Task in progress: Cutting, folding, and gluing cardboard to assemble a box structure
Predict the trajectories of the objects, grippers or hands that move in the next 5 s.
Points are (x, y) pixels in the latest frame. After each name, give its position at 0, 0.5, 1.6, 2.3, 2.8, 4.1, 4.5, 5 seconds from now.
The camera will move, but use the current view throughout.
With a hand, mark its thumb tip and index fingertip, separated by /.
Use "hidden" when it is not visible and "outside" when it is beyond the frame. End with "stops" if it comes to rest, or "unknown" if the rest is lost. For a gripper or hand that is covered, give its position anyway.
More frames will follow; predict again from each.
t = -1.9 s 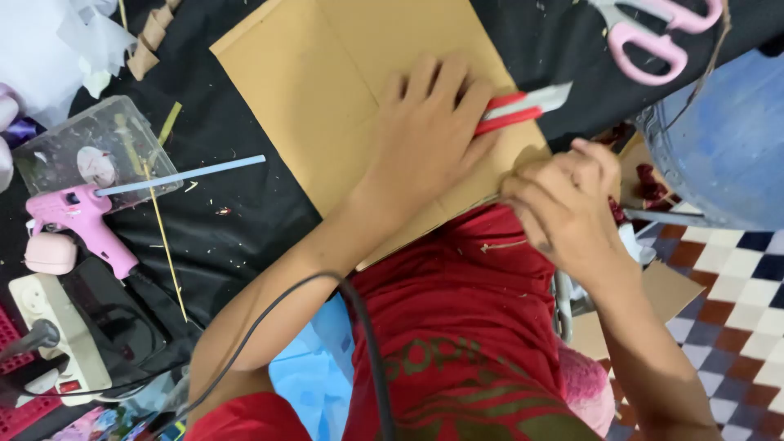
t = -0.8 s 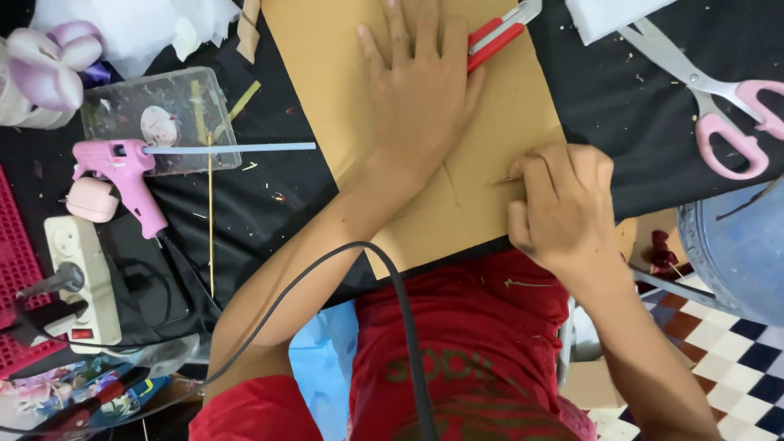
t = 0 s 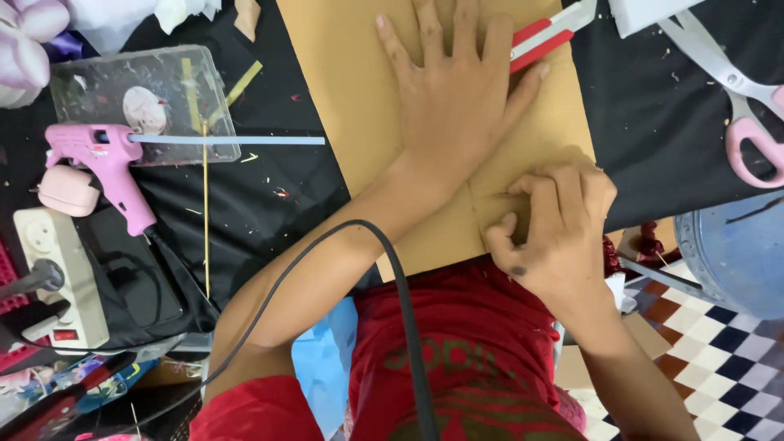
small rectangular cardboard piece: hidden hidden hidden hidden (535, 232) (558, 239) (575, 239) (559, 253)
left hand: (540, 56)/(492, 33) (538, 53)/(497, 6) (544, 68)/(507, 13) (555, 67)/(520, 1) (549, 75)/(508, 45) (613, 171)/(584, 100) (601, 216)/(633, 162) (584, 213)/(627, 154)
right hand: (518, 217)/(518, 201) (526, 212)/(520, 192) (538, 227)/(531, 212) (534, 245)/(564, 211) (556, 253)/(586, 220) (597, 249)/(607, 257) (595, 253)/(603, 223) (588, 259)/(593, 262)

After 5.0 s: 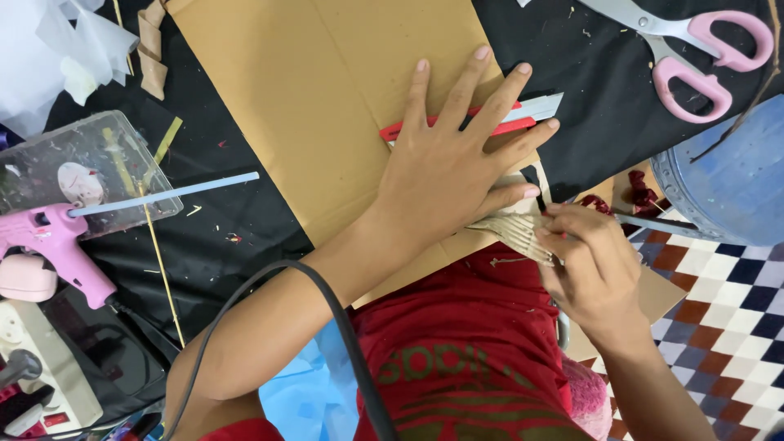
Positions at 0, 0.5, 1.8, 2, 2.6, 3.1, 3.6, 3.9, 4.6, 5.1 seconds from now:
large cardboard sheet: (358, 116) (360, 118) (353, 109) (355, 108) (353, 101) (351, 106) (355, 106) (352, 110) (357, 118) (361, 115)
small rectangular cardboard piece: (514, 235) (516, 238) (468, 236) (464, 240) (500, 232) (478, 249) (437, 257) (427, 258) (442, 254) (473, 256)
left hand: (532, 190)/(554, 122) (536, 191)/(552, 123) (443, 224)/(466, 237) (439, 219)/(465, 237) (484, 221)/(511, 218) (474, 221)/(490, 221) (432, 233)/(461, 240) (425, 240)/(449, 248) (438, 230)/(457, 219) (434, 219)/(457, 210)
right hand: (543, 235)/(549, 237) (521, 261)/(536, 267) (495, 234)/(500, 214) (494, 232)/(500, 215) (509, 240)/(515, 214) (495, 232)/(508, 214) (496, 235)/(505, 212) (495, 234)/(508, 212) (503, 228)/(479, 226) (505, 228)/(473, 197)

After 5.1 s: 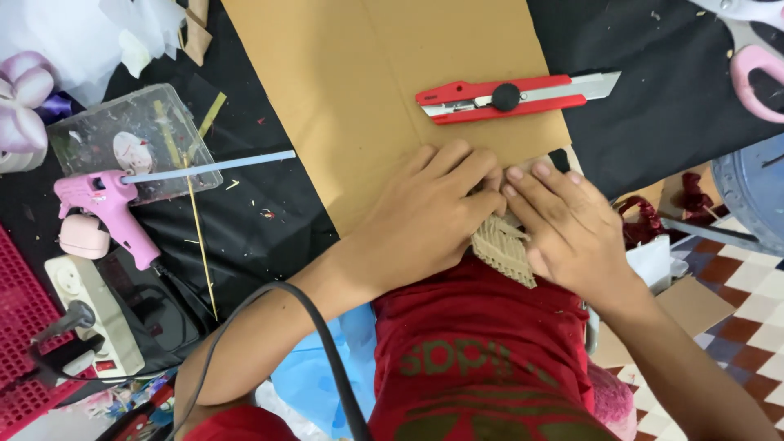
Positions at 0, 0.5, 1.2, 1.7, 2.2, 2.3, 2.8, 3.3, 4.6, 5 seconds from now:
large cardboard sheet: (398, 98) (398, 100) (402, 101) (418, 102) (401, 119) (403, 117) (397, 126) (397, 127) (414, 124) (390, 130)
small rectangular cardboard piece: (502, 250) (483, 256) (457, 259) (343, 211) (361, 78) stops
brown cardboard liner strip: hidden hidden hidden hidden hidden hidden hidden (406, 226) (464, 339) (577, 47)
left hand: (465, 209)/(490, 202) (448, 216)/(520, 217) (430, 244)/(474, 237) (329, 230)/(327, 175) (339, 174)/(323, 118) (361, 190)/(352, 141) (367, 187)/(355, 144) (366, 188)/(356, 143) (359, 185)/(355, 141) (405, 221)/(416, 210)
right hand: (540, 223)/(508, 189) (523, 234)/(503, 196) (509, 235)/(498, 203) (492, 238)/(501, 196) (421, 216)/(411, 199) (425, 210)/(412, 206) (399, 227)/(380, 216) (400, 236)/(396, 240) (476, 334)/(461, 307) (607, 117)/(580, 86)

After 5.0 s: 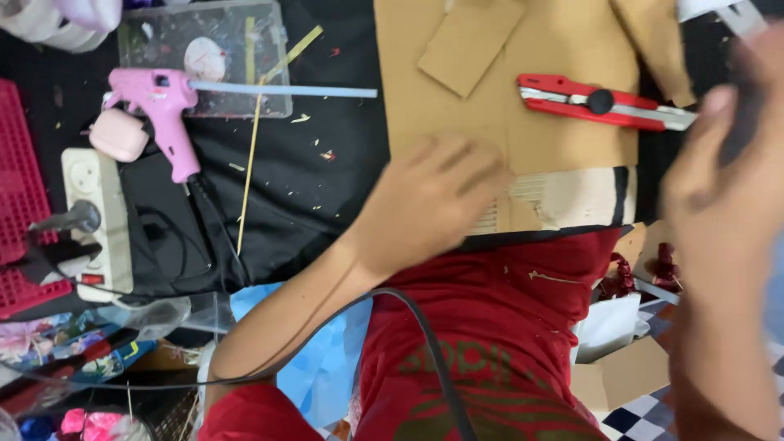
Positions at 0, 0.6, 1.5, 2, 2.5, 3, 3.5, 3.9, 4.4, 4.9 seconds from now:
large cardboard sheet: (506, 92) (515, 94) (517, 101) (516, 103) (524, 105) (523, 106) (521, 107) (522, 107) (524, 106) (513, 104)
crumpled corrugated paper scrap: hidden hidden hidden hidden hidden hidden hidden (487, 200) (351, 195) (405, 109)
left hand: (490, 183)/(503, 175) (554, 203)/(557, 199) (548, 221)/(556, 202) (544, 227)/(554, 207) (559, 219)/(565, 217) (529, 209)/(533, 215) (528, 220)/(522, 222) (508, 225)/(499, 225) (346, 200)/(355, 191) (445, 224)/(447, 223)
right hand: (719, 117)/(697, 88) (585, 204)/(570, 165) (589, 204)/(574, 162) (582, 205)/(570, 163) (583, 209)/(565, 168) (587, 208)/(565, 172) (586, 209)/(565, 174) (588, 210)/(567, 174) (587, 207)/(572, 173) (499, 229)/(480, 224)

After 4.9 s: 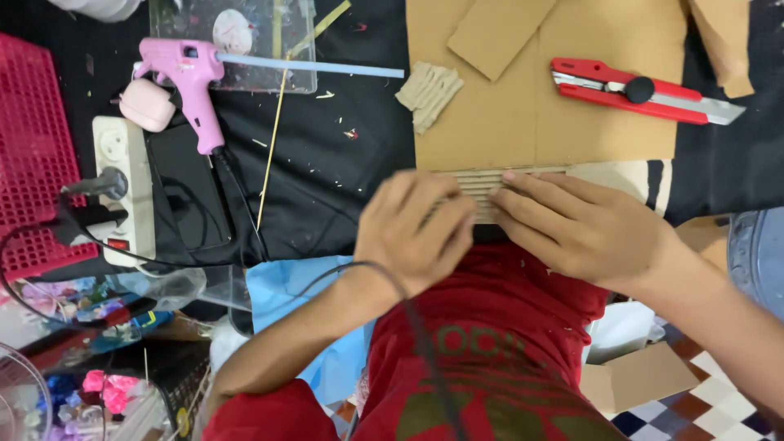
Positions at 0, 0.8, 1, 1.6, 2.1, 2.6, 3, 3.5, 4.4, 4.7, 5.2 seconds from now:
large cardboard sheet: (541, 86) (539, 92) (539, 92) (542, 92) (545, 86) (542, 82) (540, 91) (532, 88) (494, 100) stops
narrow corrugated paper scrap: hidden hidden hidden hidden hidden hidden (447, 200) (426, 203) (390, 135) stops
left hand: (464, 207)/(466, 206) (495, 197)/(493, 208) (488, 188)/(483, 201) (491, 193)/(479, 213) (489, 207)/(474, 198) (471, 210)/(453, 191) (433, 188)/(436, 189) (405, 180)/(410, 179) (452, 278)/(462, 253) (451, 253)/(457, 233) (443, 259)/(455, 244)
right hand: (518, 216)/(498, 210) (503, 234)/(507, 211) (504, 236)/(505, 213) (505, 228)/(507, 208) (497, 229)/(493, 210) (487, 241)/(485, 214) (458, 242)/(456, 218) (454, 240)/(456, 219) (416, 215)/(407, 214) (403, 216)/(400, 209) (403, 213)/(408, 217)

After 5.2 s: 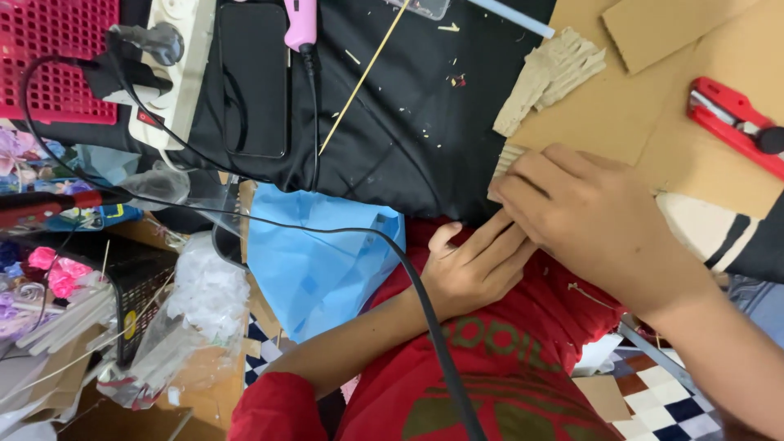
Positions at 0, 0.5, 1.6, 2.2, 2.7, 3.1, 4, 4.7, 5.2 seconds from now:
large cardboard sheet: (668, 98) (665, 105) (669, 103) (672, 105) (668, 106) (673, 101) (675, 98) (679, 96) (683, 97)
left hand: (518, 248)/(536, 237) (506, 236)/(522, 219) (515, 221)/(537, 200) (516, 223)/(540, 199) (511, 234)/(538, 208) (513, 234)/(541, 209) (511, 237)/(540, 208) (537, 230)/(545, 200) (545, 215)/(535, 177)
right hand: (504, 188)/(508, 194) (531, 194)/(533, 195) (557, 184)/(577, 187) (577, 192)/(603, 199) (571, 175)/(574, 180) (542, 195)/(548, 179) (553, 173)/(566, 174) (553, 155)/(578, 175) (567, 171)/(598, 190)

